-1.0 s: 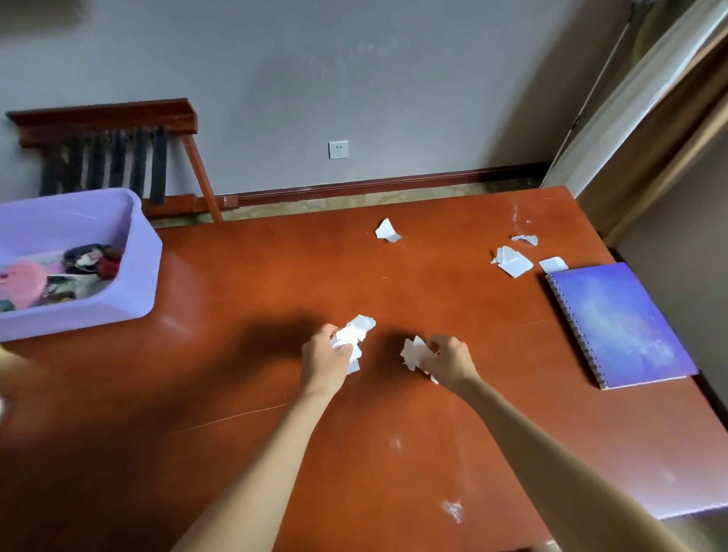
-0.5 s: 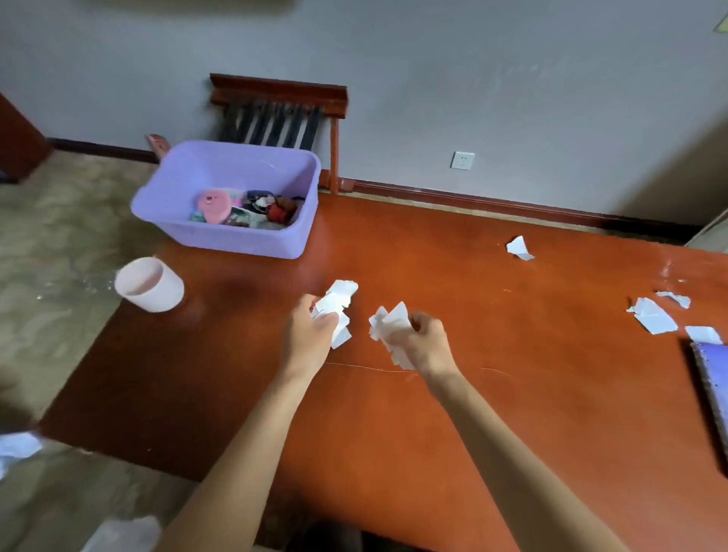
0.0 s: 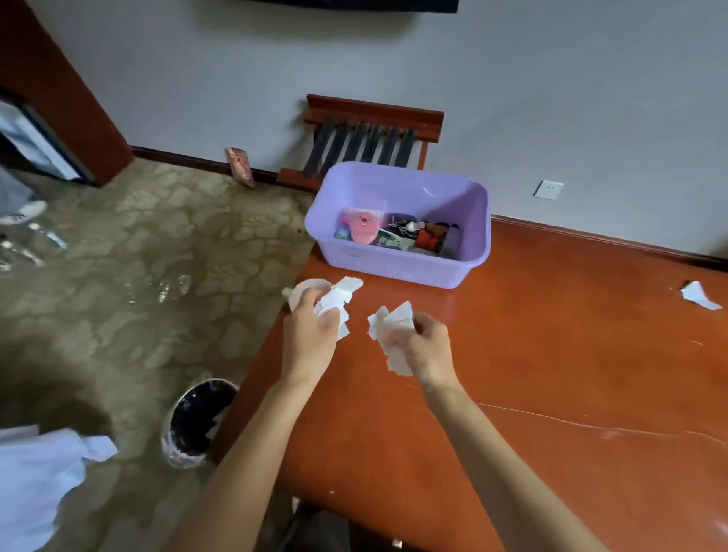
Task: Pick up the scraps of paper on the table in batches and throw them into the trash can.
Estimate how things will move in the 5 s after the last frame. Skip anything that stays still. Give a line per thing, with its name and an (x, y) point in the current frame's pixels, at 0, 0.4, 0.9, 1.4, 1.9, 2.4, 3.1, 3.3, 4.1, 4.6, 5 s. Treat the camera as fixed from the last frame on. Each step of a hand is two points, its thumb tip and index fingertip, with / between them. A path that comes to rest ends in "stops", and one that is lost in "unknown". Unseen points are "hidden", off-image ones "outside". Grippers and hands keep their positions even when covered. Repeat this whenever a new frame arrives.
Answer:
bunch of white paper scraps: (338, 302) (207, 305) (145, 347) (177, 402) hidden hidden hidden hidden hidden hidden hidden
bunch of white paper scraps: (392, 333) (247, 321) (165, 360) (198, 408) hidden hidden hidden hidden hidden hidden hidden
triangular white paper scrap: (697, 295) (697, 295) (697, 295) (697, 295) (697, 295) (697, 295) (697, 295) (697, 295) (697, 295) (705, 302) outside
left hand: (327, 305)/(328, 286) (198, 315)/(201, 306) (130, 355)/(138, 355) (165, 413)/(168, 405) (152, 411)/(162, 398) (137, 289)/(145, 282) (508, 326)/(513, 323) (568, 319)/(567, 316) outside (718, 308)/(699, 297) outside
right hand: (388, 334)/(396, 338) (252, 323)/(251, 322) (176, 364)/(172, 360) (202, 411)/(199, 408) (197, 406)/(205, 395) (190, 292)/(190, 286) (571, 346)/(562, 340) (613, 355)/(599, 347) outside outside outside

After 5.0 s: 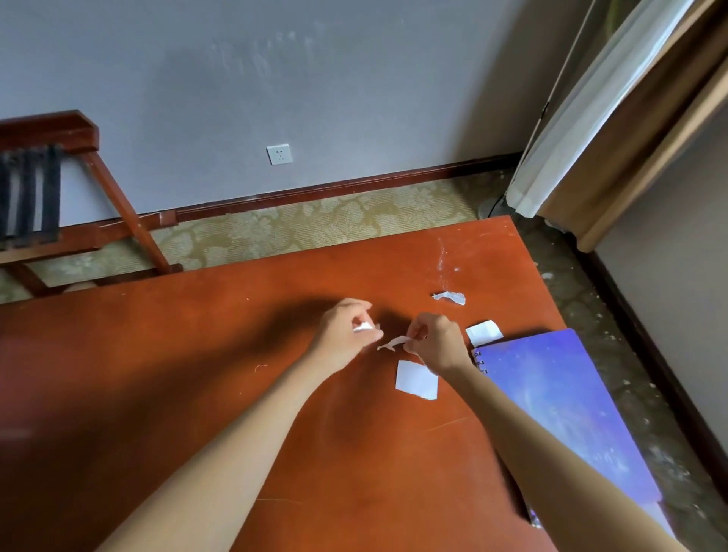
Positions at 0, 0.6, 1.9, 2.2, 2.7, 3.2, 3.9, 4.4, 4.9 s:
triangular white paper scrap: (364, 327) (380, 345) (436, 315) (451, 304) (438, 304) (320, 365) outside outside outside
large square white paper scrap: (416, 380) (416, 380) (487, 336) (480, 330) (475, 328) (390, 389) outside outside outside
crumpled narrow paper scrap: (449, 297) (449, 297) (449, 297) (459, 298) (454, 300) (335, 350) hidden hidden hidden
left hand: (376, 329)/(369, 330) (398, 358)/(387, 352) (445, 325)/(430, 309) (450, 305)/(448, 301) (443, 306)/(437, 299) (334, 372)/(325, 373) outside outside outside
right hand: (410, 344)/(411, 339) (403, 355)/(401, 353) (480, 344)/(506, 327) (485, 342)/(499, 338) (472, 337)/(487, 323) (385, 387)/(401, 387) (2, 541)/outside outside outside

